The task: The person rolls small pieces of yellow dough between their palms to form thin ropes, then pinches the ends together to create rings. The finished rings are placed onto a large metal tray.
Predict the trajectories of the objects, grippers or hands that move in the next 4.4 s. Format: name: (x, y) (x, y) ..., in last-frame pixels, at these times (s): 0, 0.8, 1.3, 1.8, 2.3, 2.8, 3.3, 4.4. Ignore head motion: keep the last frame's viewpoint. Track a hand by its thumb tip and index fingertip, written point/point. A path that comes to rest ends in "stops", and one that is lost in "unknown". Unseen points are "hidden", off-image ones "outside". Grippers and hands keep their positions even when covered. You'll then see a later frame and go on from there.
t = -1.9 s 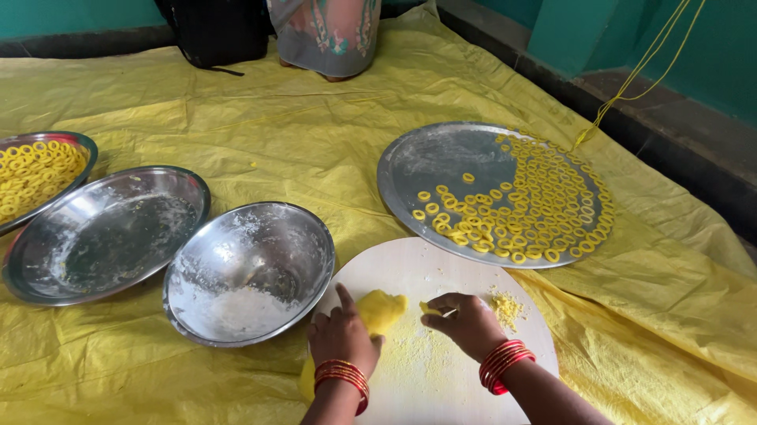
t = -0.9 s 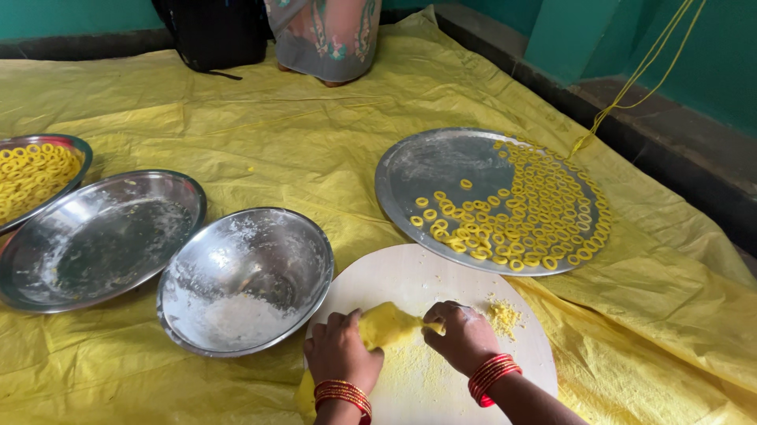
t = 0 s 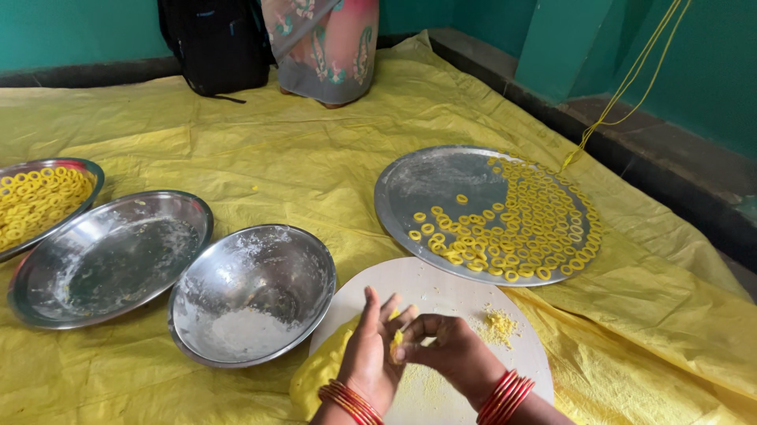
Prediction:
small yellow dough piece: (397, 339) hidden hidden hidden hidden hidden (359, 334) (364, 324)
left hand: (365, 292)/(401, 300) (346, 295)/(400, 292) (317, 287)/(373, 296) (352, 291)/(429, 288) (365, 299)/(428, 290) (365, 305)/(426, 287) (289, 299)/(355, 261) (309, 290)/(382, 272)
right hand: (400, 351)/(401, 347) (440, 336)/(435, 307) (386, 396)/(386, 327) (406, 354)/(412, 291) (408, 342)/(413, 282) (405, 338)/(412, 279) (379, 411)/(375, 335) (380, 399)/(377, 318)

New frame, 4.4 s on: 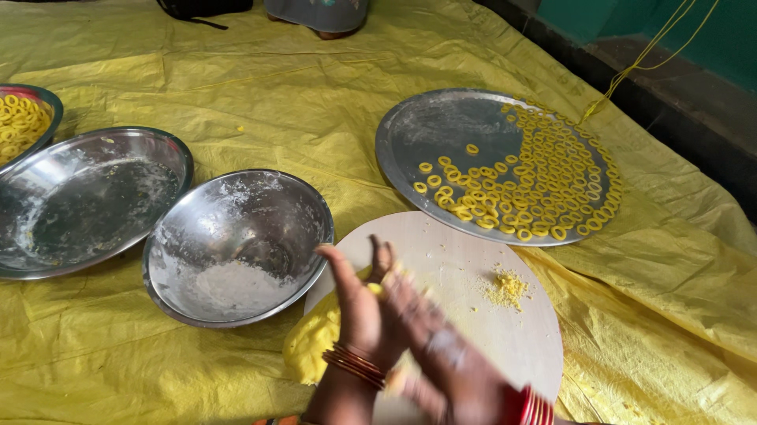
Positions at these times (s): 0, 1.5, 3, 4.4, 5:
small yellow dough piece: (375, 289) (369, 293) (358, 293) (402, 308) hidden
left hand: (315, 252)/(395, 236) (317, 254)/(371, 243) (288, 259)/(357, 213) (335, 259)/(417, 232) (366, 271)/(420, 249)
right hand: (392, 366)/(390, 284) (396, 383)/(389, 298) (389, 395)/(384, 304) (425, 319)/(412, 266) (399, 330)/(405, 258)

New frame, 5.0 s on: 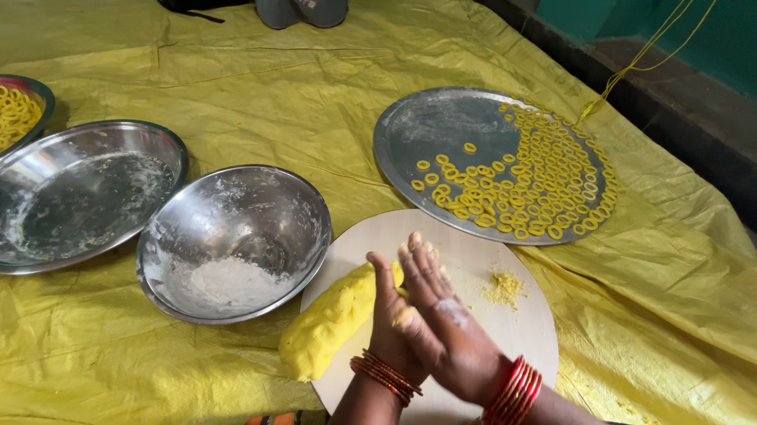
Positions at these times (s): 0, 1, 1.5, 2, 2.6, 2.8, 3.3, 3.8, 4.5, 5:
small yellow dough piece: hidden (353, 288) (356, 287) (358, 308) (370, 298) (388, 286) (427, 257) (431, 244) (445, 258) (443, 268)
left hand: (365, 266)/(419, 245) (290, 253)/(361, 208) (298, 252)/(377, 212) (309, 254)/(374, 217) (315, 262)/(384, 229) (314, 250)/(379, 221) (393, 229)/(429, 248) (410, 243)/(413, 238) (420, 250)/(425, 241) (433, 263)/(440, 264)
right hand: (399, 325)/(405, 253) (377, 396)/(381, 298) (385, 372)/(391, 289) (368, 387)/(377, 294) (386, 351)/(390, 271) (410, 303)/(410, 257) (453, 264)/(450, 252) (464, 255)/(458, 241) (463, 249)/(456, 232) (456, 256)/(446, 246)

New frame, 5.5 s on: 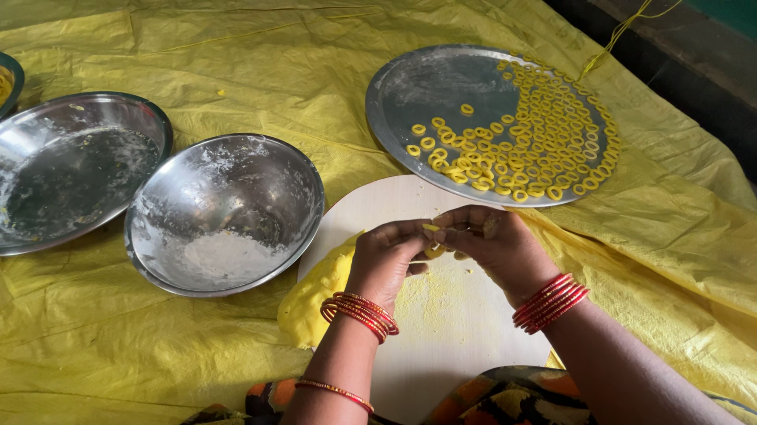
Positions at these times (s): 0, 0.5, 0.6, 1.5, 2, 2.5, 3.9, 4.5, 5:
large yellow dough log: (323, 290) (323, 290) (323, 290) (347, 275) (346, 279) (350, 277) (314, 293) stops
small yellow dough piece: (434, 242) (433, 249) (433, 248) (448, 235) (446, 234) (440, 231) (420, 263) stops
left hand: (425, 233)/(431, 229) (423, 234)/(429, 240) (423, 234)/(428, 242) (335, 246)/(320, 254) (349, 256)/(334, 261) (350, 259)/(339, 259) (416, 248)/(416, 246) (409, 244)/(411, 250) (415, 247)/(416, 250)
right hand: (444, 235)/(438, 227) (442, 240)/(434, 234) (441, 240)/(432, 234) (459, 226)/(452, 220) (457, 225)/(452, 216) (455, 225)/(452, 215) (431, 250)/(422, 239) (430, 257)/(422, 234) (429, 253)/(422, 242)

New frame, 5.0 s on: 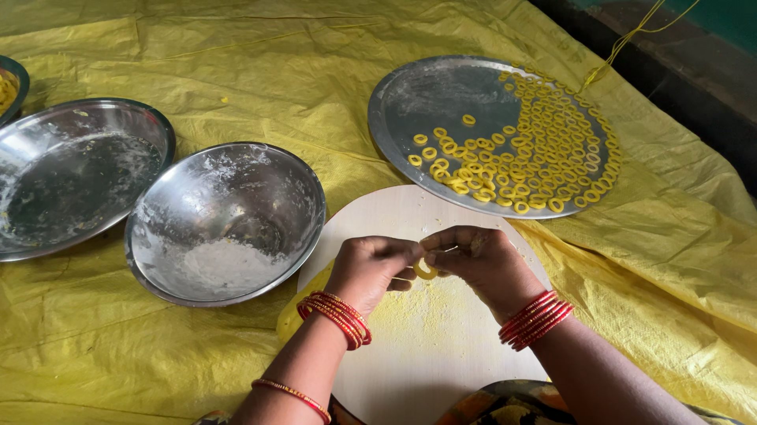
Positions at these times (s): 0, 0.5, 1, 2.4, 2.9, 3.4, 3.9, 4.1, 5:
small yellow dough piece: (426, 267) (424, 262) (423, 258) (426, 250) (418, 246) (429, 256) (424, 253) (422, 259) (422, 251)
left hand: (418, 252)/(418, 256) (418, 256)/(415, 265) (415, 256)/(416, 261) (422, 249)/(417, 259) (415, 244)/(414, 256) (419, 255)/(417, 263) (406, 233)/(413, 249) (401, 241)/(413, 240) (406, 245)/(411, 242)
right hand: (431, 259)/(425, 248) (435, 255)/(426, 242) (432, 257)/(427, 244) (435, 250)/(430, 231) (445, 242)/(432, 228) (434, 255)/(428, 235) (434, 254)/(426, 239) (436, 251)/(425, 240) (443, 250)/(433, 231)

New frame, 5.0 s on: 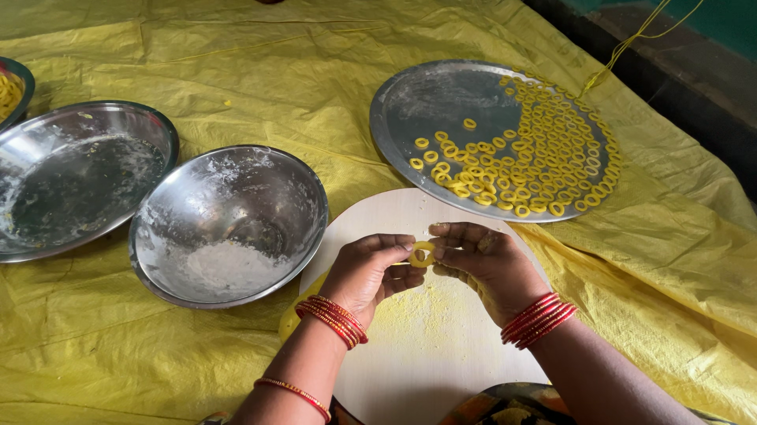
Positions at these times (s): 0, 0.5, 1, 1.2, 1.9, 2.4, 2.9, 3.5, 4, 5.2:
large yellow dough log: (316, 297) (316, 297) (316, 297) (316, 297) (344, 295) (344, 294) (342, 298) (345, 298) (345, 298) (338, 308)
left hand: (406, 247)/(411, 244) (409, 245)/(418, 240) (413, 253)/(420, 243) (417, 259)/(419, 247) (414, 271)/(396, 257) (372, 262)/(354, 245) (367, 301)/(356, 251) (373, 302)/(358, 252) (385, 305)/(357, 252) (395, 236)/(428, 236)
right hand: (443, 252)/(434, 233) (446, 249)/(434, 237) (451, 243)/(434, 238) (452, 239)/(434, 235) (488, 160)/(485, 161) (395, 253)/(398, 224) (398, 261)/(394, 250) (426, 264)/(423, 256) (412, 269)/(415, 257) (438, 269)/(425, 242)

